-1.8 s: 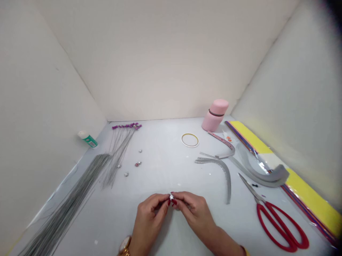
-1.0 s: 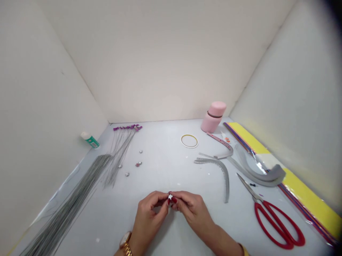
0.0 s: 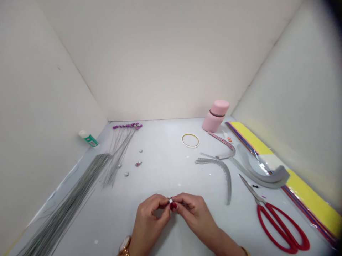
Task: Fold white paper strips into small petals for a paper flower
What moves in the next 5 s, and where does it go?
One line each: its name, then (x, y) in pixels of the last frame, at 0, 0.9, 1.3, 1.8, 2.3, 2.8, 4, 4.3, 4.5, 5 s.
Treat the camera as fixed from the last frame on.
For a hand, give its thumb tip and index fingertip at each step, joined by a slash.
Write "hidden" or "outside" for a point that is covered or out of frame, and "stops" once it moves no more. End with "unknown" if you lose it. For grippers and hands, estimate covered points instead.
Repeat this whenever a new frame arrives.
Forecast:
small white folded paper star: (171, 201) (172, 197) (170, 199) (170, 199) (171, 196) (170, 200) (170, 208) (173, 203) stops
left hand: (169, 205)/(172, 207) (169, 203)/(174, 199) (168, 205)/(172, 207) (167, 204)/(170, 209) (170, 204)/(174, 201) (167, 204)/(171, 207) (170, 202)/(169, 215) (169, 204)/(172, 199) (170, 206)/(175, 206) (168, 203)/(174, 204)
right hand: (175, 202)/(168, 203) (177, 201)/(169, 199) (176, 203)/(168, 199) (177, 204)/(167, 201) (177, 201)/(169, 200) (174, 204)/(168, 201) (173, 205)/(171, 208) (175, 199)/(175, 205) (175, 199)/(174, 207) (173, 202)/(169, 206)

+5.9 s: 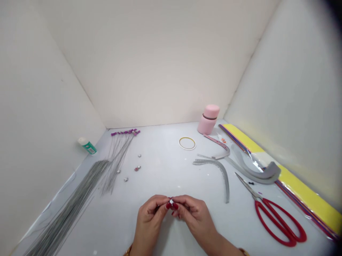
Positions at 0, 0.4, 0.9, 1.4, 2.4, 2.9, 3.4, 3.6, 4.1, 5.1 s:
small white folded paper star: (172, 202) (173, 204) (171, 204) (173, 204) (172, 204) (171, 208) (144, 191) (118, 173) stops
bundle of white paper strips: (219, 164) (219, 164) (219, 164) (219, 164) (219, 164) (219, 164) (219, 164) (219, 164) (219, 164) (206, 171)
left hand: (170, 203)/(173, 205) (172, 203)/(173, 206) (173, 206)/(174, 203) (170, 204)/(173, 201) (171, 205)/(174, 206) (171, 207)/(177, 214) (148, 188)/(149, 181) (143, 187)/(145, 179) (143, 186)/(143, 177) (163, 203)/(171, 200)
right hand: (175, 204)/(170, 203) (174, 206)/(173, 210) (174, 205)/(173, 208) (176, 205)/(172, 204) (176, 197)/(174, 211) (172, 203)/(173, 213) (174, 196)/(169, 201) (175, 196)/(170, 204) (171, 203)/(169, 207) (209, 176)/(209, 180)

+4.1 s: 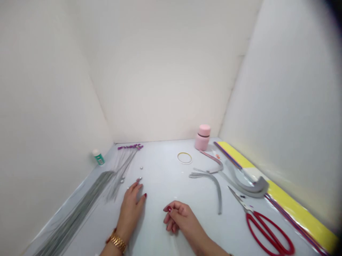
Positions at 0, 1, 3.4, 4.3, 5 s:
bundle of white paper strips: (213, 178) (201, 185) (181, 215) (204, 188) (212, 175)
white patterned paper strip: hidden hidden (169, 219) (156, 206) (167, 216)
left hand: (144, 194)/(145, 186) (161, 208)/(168, 206) (170, 208)/(165, 219) (146, 195)/(146, 197) (163, 200)/(162, 207)
right hand: (168, 208)/(166, 213) (202, 187)/(202, 191) (176, 217)/(174, 218) (202, 184)/(202, 188) (193, 186)/(192, 190)

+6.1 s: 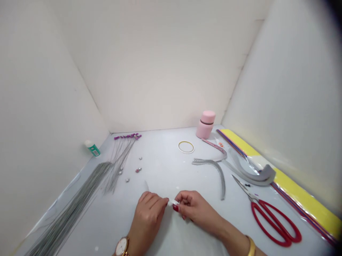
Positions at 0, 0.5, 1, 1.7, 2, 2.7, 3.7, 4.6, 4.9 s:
white patterned paper strip: (172, 203) (173, 202) (171, 199) (172, 200) (167, 204) (168, 213) (170, 213) (178, 198) (176, 205)
left hand: (165, 203)/(171, 205) (165, 206)/(171, 203) (163, 204)/(168, 203) (174, 206)/(173, 209) (165, 196)/(164, 200) (165, 197)/(163, 204) (170, 202)/(167, 209) (176, 208)/(174, 219) (175, 210)/(177, 221)
right hand: (174, 206)/(175, 208) (183, 196)/(178, 201) (174, 200)/(177, 209) (171, 201)/(175, 205) (175, 206)/(165, 202) (175, 209)/(164, 207) (168, 206)/(172, 219) (188, 180)/(186, 183) (172, 199)/(178, 211)

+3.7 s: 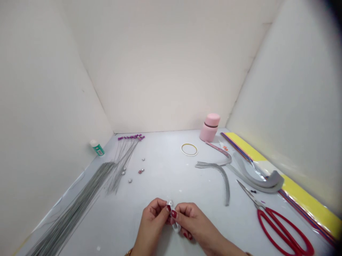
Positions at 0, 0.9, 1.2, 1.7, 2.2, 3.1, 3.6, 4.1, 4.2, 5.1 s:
white patterned paper strip: (174, 217) (182, 201) (179, 208) (174, 198) (178, 199) (180, 198) stops
left hand: (173, 206)/(170, 212) (180, 211)/(178, 224) (178, 214)/(180, 225) (178, 214)/(179, 231) (176, 217)/(182, 222) (175, 216)/(180, 222) (178, 211)/(180, 215) (172, 213)/(178, 219) (173, 214)/(178, 219) (173, 212)/(178, 215)
right hand: (171, 209)/(176, 223) (192, 183)/(190, 187) (175, 202)/(181, 215) (177, 198)/(179, 211) (176, 203)/(179, 211) (175, 203)/(182, 212) (175, 202)/(182, 210) (176, 201)/(179, 211) (176, 202)/(180, 213) (176, 201)/(179, 214)

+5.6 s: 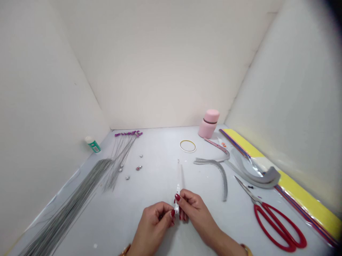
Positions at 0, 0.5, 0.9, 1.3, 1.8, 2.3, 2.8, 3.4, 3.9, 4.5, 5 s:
white patterned paper strip: (178, 190) (179, 192) (178, 192) (178, 193) (177, 192) (178, 193) (179, 192) (179, 194) (179, 193) (175, 196) (175, 195)
left hand: (173, 210)/(176, 220) (173, 206)/(174, 216) (171, 210)/(178, 211) (172, 213)/(176, 220) (173, 205)/(175, 213) (168, 211)/(174, 214) (172, 203)/(174, 207) (173, 211)/(176, 210) (174, 206)/(175, 208) (173, 205)/(174, 206) (172, 205)/(174, 213)
right hand: (177, 194)/(180, 208) (175, 196)/(179, 210) (174, 202)/(179, 216) (175, 200)/(182, 215) (177, 198)/(178, 210) (174, 199)/(177, 213) (176, 199)/(180, 214) (175, 202)/(180, 218) (175, 200)/(179, 214) (173, 202)/(176, 208) (174, 198)/(176, 207)

